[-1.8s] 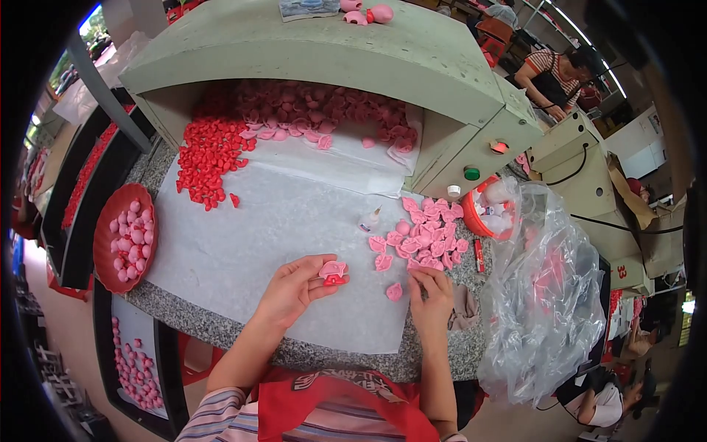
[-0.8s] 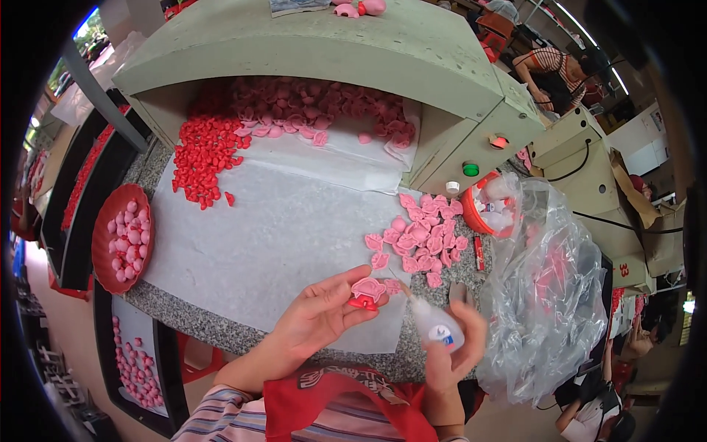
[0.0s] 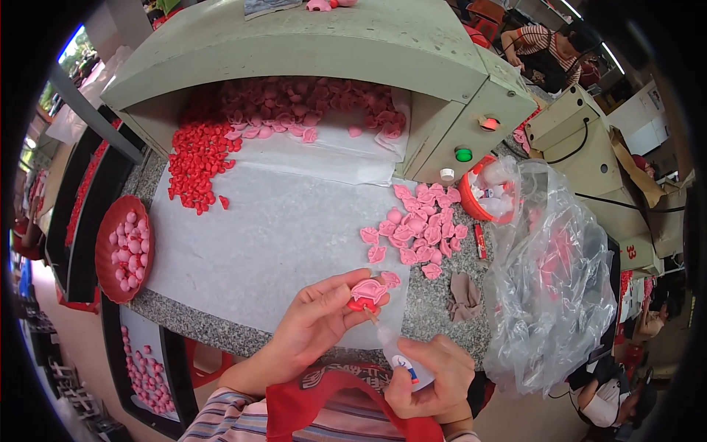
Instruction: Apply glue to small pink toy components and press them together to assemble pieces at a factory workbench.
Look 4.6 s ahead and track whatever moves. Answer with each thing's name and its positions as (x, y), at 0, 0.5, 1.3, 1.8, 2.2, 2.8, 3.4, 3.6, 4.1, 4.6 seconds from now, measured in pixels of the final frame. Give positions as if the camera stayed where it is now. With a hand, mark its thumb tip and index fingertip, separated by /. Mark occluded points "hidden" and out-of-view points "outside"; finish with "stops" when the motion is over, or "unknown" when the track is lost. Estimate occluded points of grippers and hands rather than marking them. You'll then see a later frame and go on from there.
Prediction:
left hand: (342, 286)/(367, 270) (345, 289)/(369, 273) (348, 291)/(372, 277) (348, 291)/(373, 277) (349, 291)/(375, 278) (349, 290)/(375, 280) stops
right hand: (399, 362)/(409, 337) (399, 361)/(408, 338) (407, 366)/(413, 344) (405, 363)/(411, 342) (404, 362)/(411, 340) (414, 364)/(423, 341) (395, 356)/(412, 343) stops

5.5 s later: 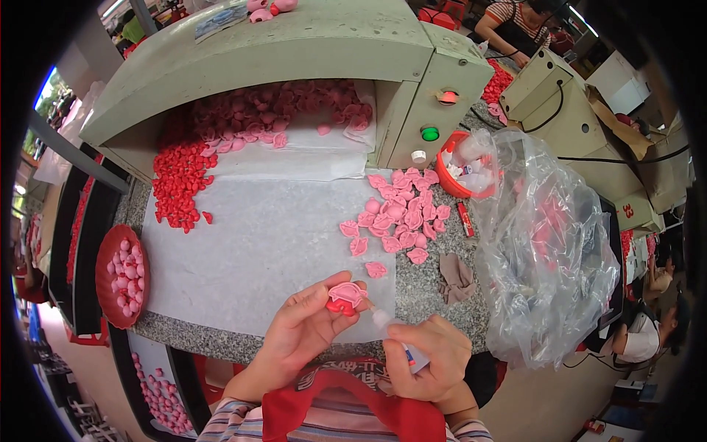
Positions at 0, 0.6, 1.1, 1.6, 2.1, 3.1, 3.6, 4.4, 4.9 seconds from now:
small white glue bottle: (402, 344) (405, 342) (387, 350) (411, 345) (407, 340) (404, 343) (400, 348) (399, 350) (390, 358)
right hand: (387, 336)/(397, 326) (393, 335)/(403, 325) (380, 345)/(382, 337) (399, 340)/(413, 326) (393, 335)/(407, 320) (393, 338)/(403, 325) (389, 343)/(398, 329) (389, 345)/(397, 330) (379, 357)/(385, 338)

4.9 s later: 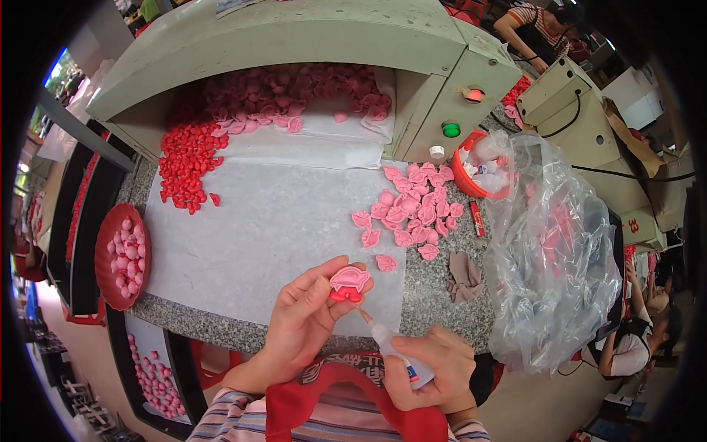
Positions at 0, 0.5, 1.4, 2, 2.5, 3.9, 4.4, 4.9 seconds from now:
pink toy body with red base: (349, 284) hidden hidden (356, 286) (352, 288) (353, 292) (360, 301) (364, 306)
small white glue bottle: (403, 356) (398, 354) (393, 355) (407, 353) (474, 229) stops
pink toy shell half: (386, 263) (386, 263) (386, 263) (386, 263) (386, 263) (378, 297) (370, 304) (372, 308)
right hand: (390, 353)/(400, 335) (385, 350)/(397, 333) (379, 351)/(389, 331) (393, 350)/(402, 329) (465, 236)/(474, 225) (383, 305)/(389, 286) (369, 318)/(377, 302) (370, 321)/(378, 310)

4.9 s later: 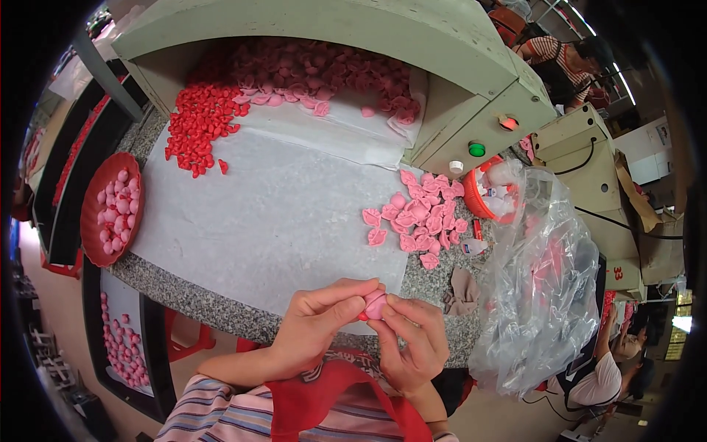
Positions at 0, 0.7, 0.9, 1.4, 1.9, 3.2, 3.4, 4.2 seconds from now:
pink toy body with red base: (371, 304) (378, 313) (376, 314) (376, 315) (378, 317) (362, 326) (364, 323) (355, 316)
pink toy shell half: (377, 307) (383, 317) (382, 318) (381, 320) (383, 320) (365, 326) (366, 324) (356, 316)
left hand: (355, 301)/(374, 282) (369, 332)/(384, 295) (368, 333)/(383, 296) (369, 333)/(384, 302) (375, 336)/(383, 300) (353, 334)/(364, 311) (350, 334)/(352, 324) (333, 319)/(333, 312)
right hand: (373, 319)/(386, 310) (379, 329)/(388, 325) (379, 328)/(387, 327) (381, 327)/(387, 328) (378, 327)/(397, 322) (363, 344)/(383, 320) (361, 342)/(380, 313) (347, 336)/(367, 306)

